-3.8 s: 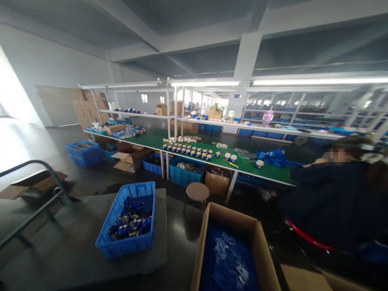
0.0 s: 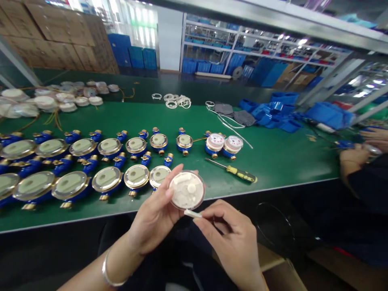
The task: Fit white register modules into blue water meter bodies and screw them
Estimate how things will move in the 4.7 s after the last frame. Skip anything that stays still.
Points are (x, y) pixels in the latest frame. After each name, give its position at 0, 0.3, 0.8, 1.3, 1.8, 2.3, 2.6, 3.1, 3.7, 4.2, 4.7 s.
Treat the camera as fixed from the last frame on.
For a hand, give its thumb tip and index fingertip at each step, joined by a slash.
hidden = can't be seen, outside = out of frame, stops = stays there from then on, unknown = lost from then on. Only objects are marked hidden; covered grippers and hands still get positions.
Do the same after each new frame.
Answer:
white register module with wires: (187, 190) (174, 203) (141, 201) (151, 197) (143, 200) (145, 202) (146, 203) (149, 206) (192, 205) (204, 185) (207, 186)
yellow and black screwdriver: (234, 171) (234, 171) (234, 171) (234, 171) (234, 171) (234, 171) (234, 171) (234, 171) (234, 171) (234, 171) (249, 165)
small white plastic piece: (192, 213) (183, 206) (164, 200) (159, 201) (150, 206) (152, 209) (152, 210) hidden hidden hidden hidden
left hand: (176, 187)/(181, 167) (171, 205)/(170, 180) (147, 198)/(148, 185) (151, 209)/(154, 182) (144, 211)/(147, 184) (148, 214)/(149, 187) (153, 213)/(151, 188) (157, 212)/(158, 192) (202, 204)/(195, 187) (209, 197)/(208, 178) (205, 197)/(211, 176)
right hand: (197, 217)/(199, 222) (187, 208)/(190, 211) (165, 206)/(168, 209) (163, 205)/(164, 207) (156, 209)/(156, 209) (157, 211)/(161, 213) (158, 209)/(165, 215) (159, 218)/(147, 204) (202, 201)/(197, 191) (226, 185)/(223, 181) (240, 171)/(244, 169)

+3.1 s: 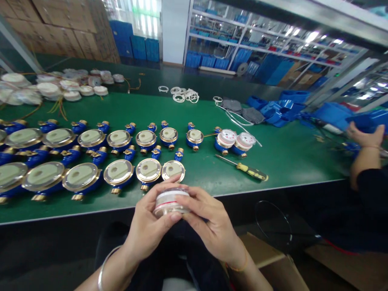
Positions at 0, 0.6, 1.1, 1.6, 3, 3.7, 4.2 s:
white register module with wires: (172, 203) (209, 203) (215, 182) (218, 183) (218, 183) (216, 185) (222, 187)
yellow and black screwdriver: (244, 168) (244, 168) (244, 168) (263, 164) (276, 179) (247, 177) (314, 186)
left hand: (181, 210)/(178, 189) (221, 202)/(210, 184) (221, 195)/(220, 175) (215, 194)/(222, 173) (218, 190)/(221, 178) (219, 190)/(221, 178) (231, 197)/(225, 178)
right hand: (183, 216)/(171, 201) (221, 199)/(214, 189) (240, 183)/(235, 179) (256, 169)/(259, 168) (246, 163)/(246, 179) (236, 167)/(236, 183) (280, 172)/(280, 189)

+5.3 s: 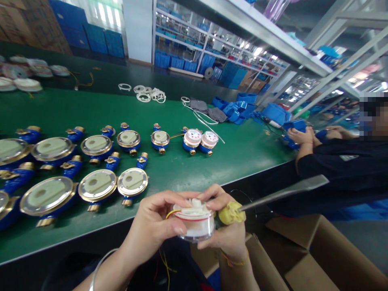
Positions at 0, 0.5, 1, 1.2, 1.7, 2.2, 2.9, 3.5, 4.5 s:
white register module with wires: (194, 221) (193, 225) (192, 228) (191, 222) (182, 184) (181, 184) (181, 183) (182, 186) (182, 231)
yellow and black screwdriver: (235, 212) (236, 215) (237, 222) (233, 216) (226, 178) (205, 178) (198, 176) (228, 179) (227, 230)
left hand: (189, 230)/(189, 207) (187, 232)/(187, 211) (179, 231)/(183, 213) (178, 225)/(182, 209) (186, 196)/(185, 168) (184, 194)/(186, 172) (183, 193)/(186, 173) (187, 192)/(187, 182) (173, 244)/(182, 213)
right hand: (197, 254)/(210, 209) (194, 260)/(209, 211) (189, 265)/(206, 214) (188, 254)/(205, 209) (204, 184)/(208, 183) (194, 170)/(195, 186) (190, 170)/(191, 186) (213, 178)/(212, 180) (177, 253)/(192, 216)

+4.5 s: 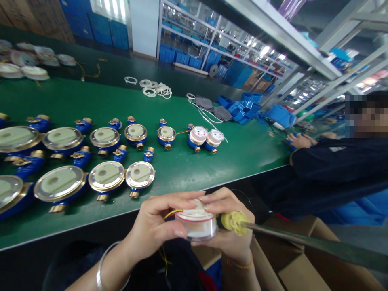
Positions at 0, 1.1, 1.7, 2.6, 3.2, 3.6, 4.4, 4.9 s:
white register module with wires: (196, 222) (189, 231) (187, 230) (192, 221) (187, 180) (187, 180) (185, 179) (187, 185)
yellow and black screwdriver: (239, 224) (231, 236) (228, 231) (228, 217) (235, 182) (224, 173) (227, 173) (205, 185)
left hand: (189, 234)/(196, 206) (174, 238)/(187, 216) (172, 241)/(177, 217) (188, 235)/(190, 209) (185, 188)/(189, 169) (185, 189)/(188, 171) (191, 187)/(188, 173) (191, 194)/(183, 181)
right hand: (189, 243)/(205, 209) (180, 257)/(190, 216) (181, 255)/(190, 216) (185, 241)/(196, 210) (221, 175)/(219, 186) (208, 162)/(205, 178) (211, 171)/(211, 176) (186, 193)/(189, 179)

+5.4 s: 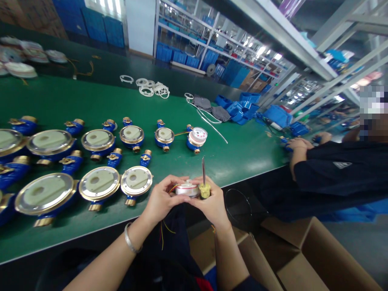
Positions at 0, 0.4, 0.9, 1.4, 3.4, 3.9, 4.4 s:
white register module with wires: (187, 190) (187, 189) (186, 185) (193, 189) hidden hidden (138, 231)
yellow and black screwdriver: (205, 188) (204, 188) (204, 183) (217, 160) (209, 153) stops
left hand: (190, 199)/(182, 186) (190, 197)/(180, 187) (191, 196)/(185, 179) (193, 194)/(189, 182) unknown
right hand: (185, 197)/(190, 184) (184, 197)/(190, 185) (184, 193)/(191, 180) (213, 163)/(216, 152) unknown

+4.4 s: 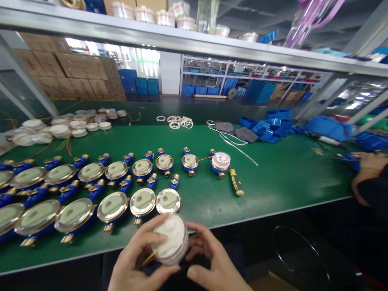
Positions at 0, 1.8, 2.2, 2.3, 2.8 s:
white register module with wires: (170, 239) (119, 140) (124, 138) (123, 134) (123, 134)
left hand: (175, 258)/(162, 241) (122, 142)/(118, 140) (131, 144)/(129, 133) (139, 149)/(138, 136) (179, 218)/(181, 190)

